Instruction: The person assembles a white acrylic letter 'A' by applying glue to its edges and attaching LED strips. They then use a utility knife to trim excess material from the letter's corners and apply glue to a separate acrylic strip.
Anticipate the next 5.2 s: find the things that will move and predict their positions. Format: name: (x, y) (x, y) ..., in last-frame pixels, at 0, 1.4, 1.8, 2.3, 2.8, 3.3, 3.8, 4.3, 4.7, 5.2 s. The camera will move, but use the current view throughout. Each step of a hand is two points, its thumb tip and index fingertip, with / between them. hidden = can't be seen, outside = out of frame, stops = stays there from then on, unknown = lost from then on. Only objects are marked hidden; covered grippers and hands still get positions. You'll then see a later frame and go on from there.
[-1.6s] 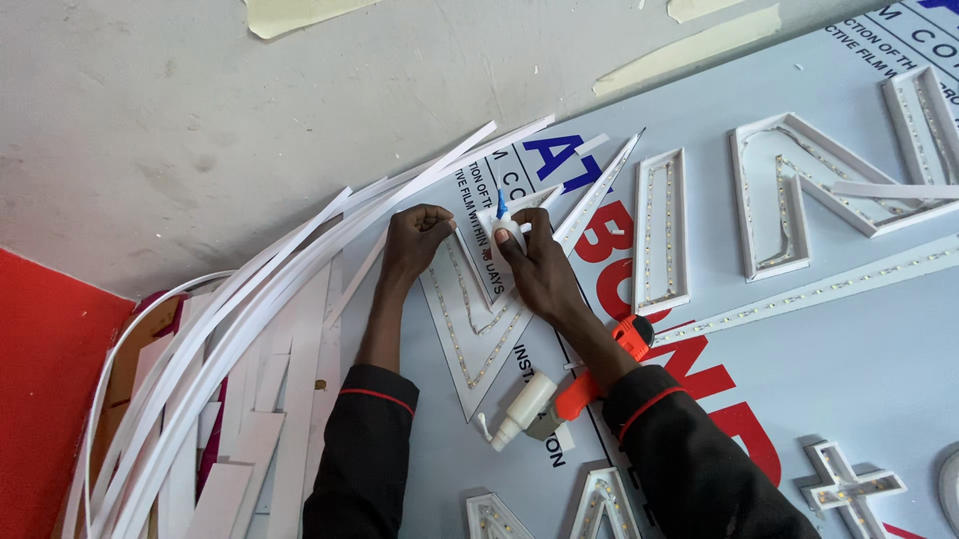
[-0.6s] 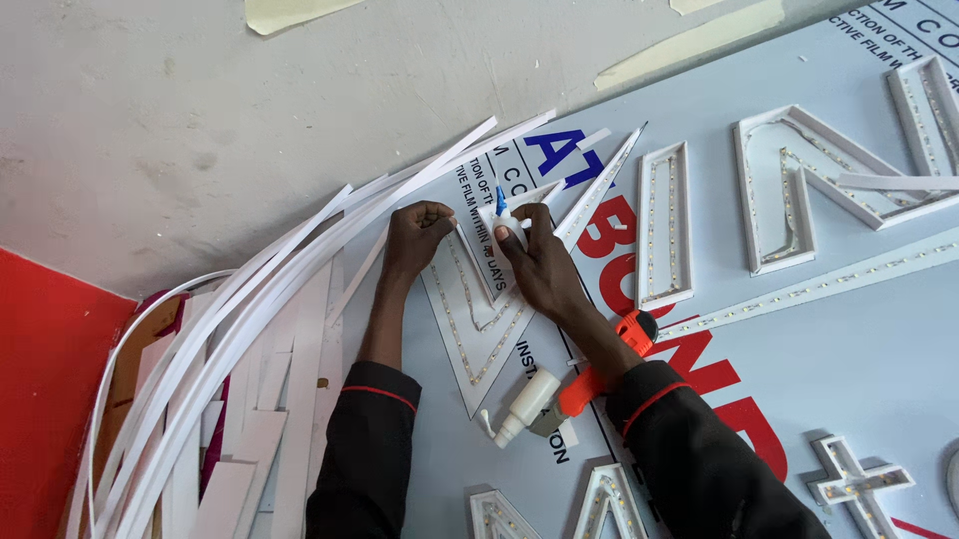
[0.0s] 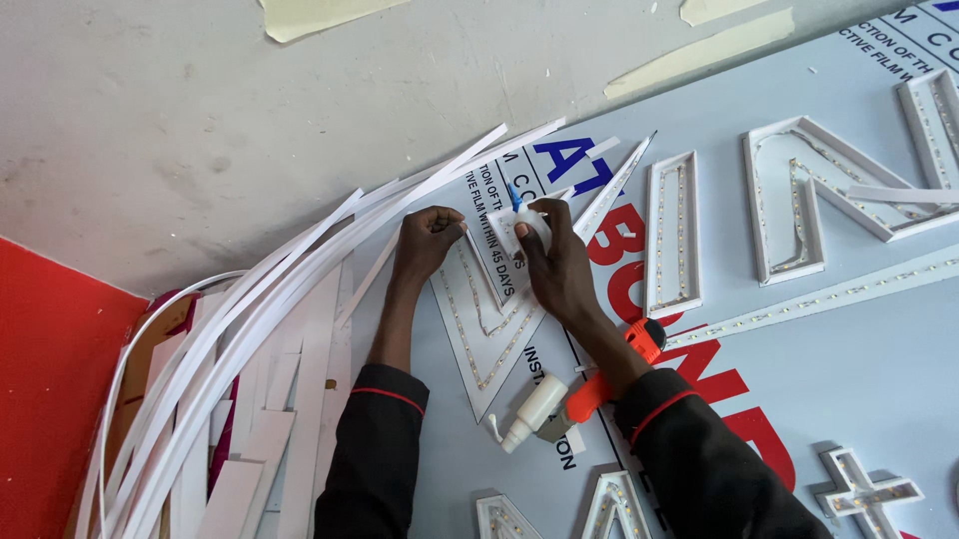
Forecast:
glue bottle with blue nozzle: (530, 225) (412, 249) (409, 249) (403, 256) (401, 267) (394, 271) (550, 209) (592, 261) (583, 266) (583, 266)
small white spray bottle: (535, 410) (535, 410) (535, 410) (535, 410) (535, 410) (535, 410) (535, 410) (535, 410) (533, 413) (547, 316)
left hand: (463, 225)/(464, 218) (440, 217)/(452, 221) (435, 235)/(447, 230) (435, 235)/(443, 231) (451, 233)/(448, 239) (451, 231)/(450, 236) (460, 228)/(462, 224) stops
right hand: (520, 224)/(527, 211) (432, 251)/(404, 252) (424, 250)/(399, 251) (421, 259)/(394, 258) (420, 272)/(395, 271) (408, 276)/(392, 270) (552, 220)/(577, 182) (589, 294)/(593, 234) (511, 432)/(494, 405) (520, 309)/(503, 311)

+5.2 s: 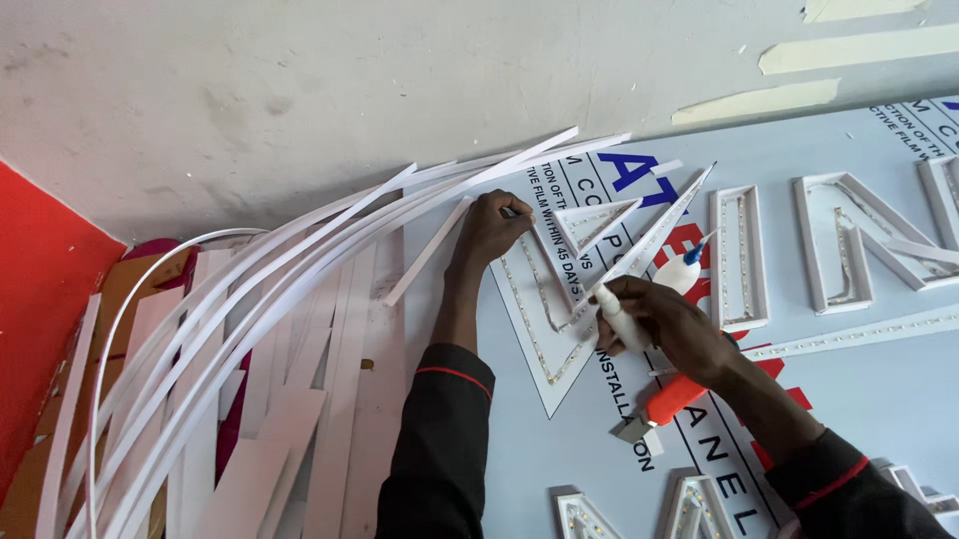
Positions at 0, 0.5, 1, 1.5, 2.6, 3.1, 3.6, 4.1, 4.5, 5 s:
small white spray bottle: (620, 319) hidden hidden hidden hidden hidden (599, 319) (593, 335) (583, 350) (584, 351)
short white acrylic strip: (427, 252) (427, 252) (427, 252) (427, 252) (422, 264) (418, 265) (433, 243) (440, 233) stops
left hand: (531, 215)/(533, 213) (529, 216)/(532, 212) (532, 214)/(532, 210) (530, 210)/(533, 209) (457, 211)/(450, 204) (465, 253)/(465, 243) (483, 231)/(492, 227) stops
right hand: (624, 305)/(595, 306) (521, 220)/(557, 262) (541, 199)/(562, 250) (566, 278)/(582, 319) (583, 302)/(600, 329) (575, 307)/(592, 327) (578, 311)/(592, 328) (574, 332)/(587, 339) (568, 353)/(587, 352) (566, 356)/(584, 352)

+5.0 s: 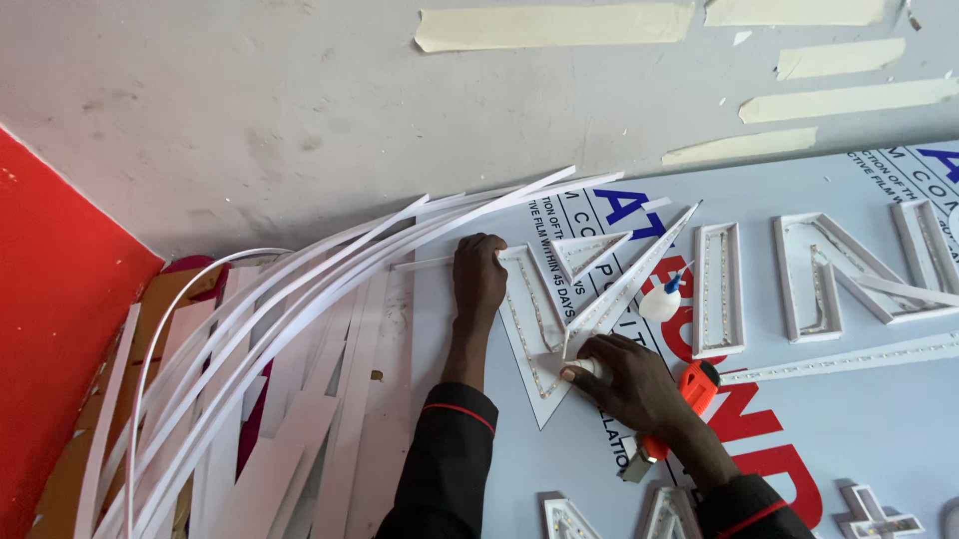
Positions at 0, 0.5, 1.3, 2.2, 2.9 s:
glue bottle with blue nozzle: (659, 302) (659, 302) (659, 302) (592, 235) (570, 245)
small white spray bottle: (581, 368) (585, 371) (582, 385) (610, 414) (610, 414)
right hand: (564, 371)/(581, 369) (565, 375)/(582, 372) (565, 393)/(571, 377) (577, 239)/(597, 226) (551, 241)/(568, 232)

